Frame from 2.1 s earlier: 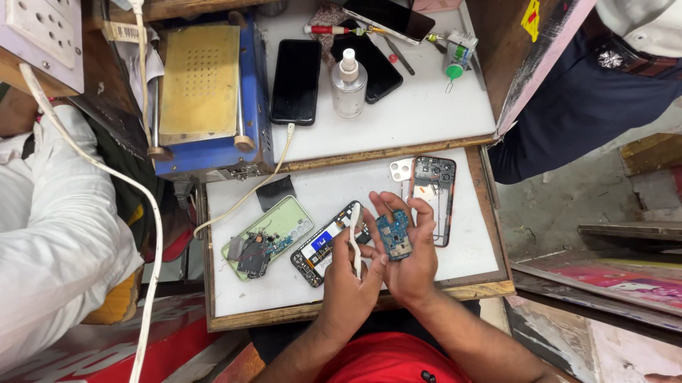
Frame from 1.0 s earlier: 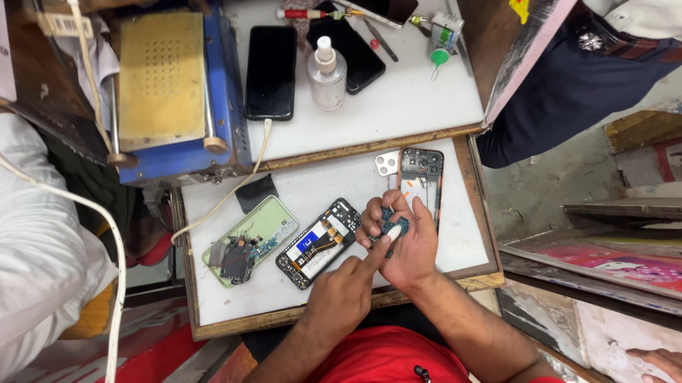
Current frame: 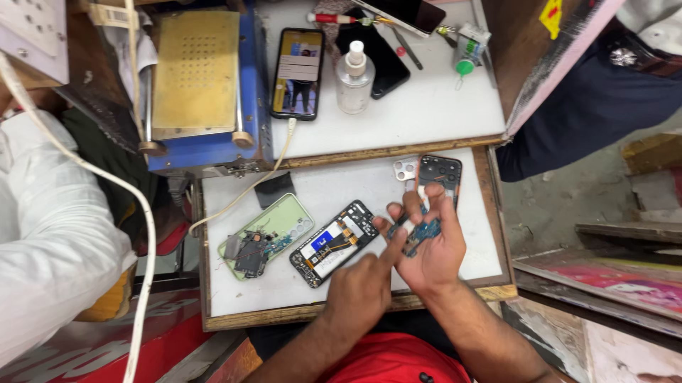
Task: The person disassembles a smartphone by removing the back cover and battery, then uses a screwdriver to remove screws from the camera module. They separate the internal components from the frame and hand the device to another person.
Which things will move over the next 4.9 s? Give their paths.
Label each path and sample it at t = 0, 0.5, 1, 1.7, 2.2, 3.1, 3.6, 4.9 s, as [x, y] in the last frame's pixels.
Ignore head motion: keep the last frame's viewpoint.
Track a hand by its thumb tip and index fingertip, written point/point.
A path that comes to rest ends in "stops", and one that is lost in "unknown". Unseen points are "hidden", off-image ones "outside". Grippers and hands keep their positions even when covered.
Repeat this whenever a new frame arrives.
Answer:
blue phone circuit board: [419, 232] [421, 219] [415, 233] [418, 241] [413, 252] [424, 246] [415, 243] [404, 228]
white toothbrush: [392, 245] [387, 249] [400, 273] [384, 272] [389, 252] [399, 248] [391, 247] [371, 262]
left hand: [385, 269]/[401, 236] [381, 267]/[392, 237] [393, 289]/[411, 255] [381, 293]/[395, 252] [384, 274]/[397, 234] [390, 273]/[405, 233] [378, 274]/[394, 234] [363, 278]/[378, 247]
right hand: [451, 198]/[431, 195] [447, 191]/[435, 182] [451, 197]/[434, 185] [452, 203]/[428, 189] [446, 209]/[419, 201] [455, 204]/[425, 202] [449, 201]/[418, 202] [436, 191]/[415, 190]

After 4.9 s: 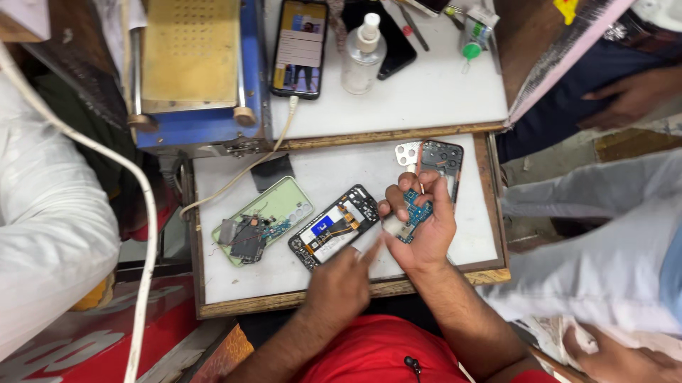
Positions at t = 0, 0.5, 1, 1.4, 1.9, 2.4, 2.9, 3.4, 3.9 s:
blue phone circuit board: [410, 216] [410, 219] [408, 218] [393, 220] [402, 211] [407, 224] [403, 225] [401, 220] [408, 212]
white toothbrush: [373, 250] [371, 241] [379, 239] [361, 221] [361, 214] [379, 234] [389, 249] [393, 260] [394, 259]
left hand: [364, 265]/[382, 234] [366, 266]/[377, 234] [375, 261]/[390, 223] [380, 242]/[361, 200] [392, 232]/[367, 198] [370, 255]/[392, 218] [382, 265]/[400, 238] [387, 274]/[404, 247] [385, 275]/[409, 242]
right hand: [444, 179]/[424, 178] [443, 185]/[426, 192] [437, 184]/[419, 190] [423, 180]/[401, 176] [449, 192]/[407, 162] [447, 184]/[388, 179] [445, 187]/[384, 187] [450, 187]/[389, 183] [458, 177]/[406, 180]

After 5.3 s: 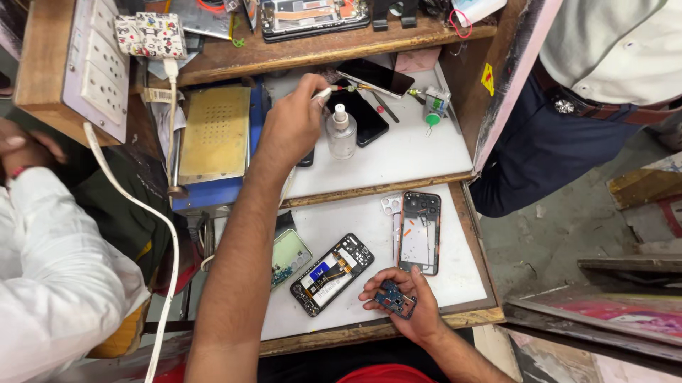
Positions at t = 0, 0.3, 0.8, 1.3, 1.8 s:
blue phone circuit board: [395, 300] [396, 302] [401, 303] [403, 298] [388, 284]
white toothbrush: [304, 107] [293, 125] [288, 135] [313, 135] [364, 305]
left hand: [319, 100]/[321, 86] [339, 100]/[335, 98] [346, 111]/[341, 115] [328, 121]/[328, 104] [374, 309]/[379, 293]
right hand: [417, 267]/[379, 281] [418, 266]/[380, 281] [423, 267]/[384, 283] [428, 263]/[396, 274] [423, 249]/[383, 253]

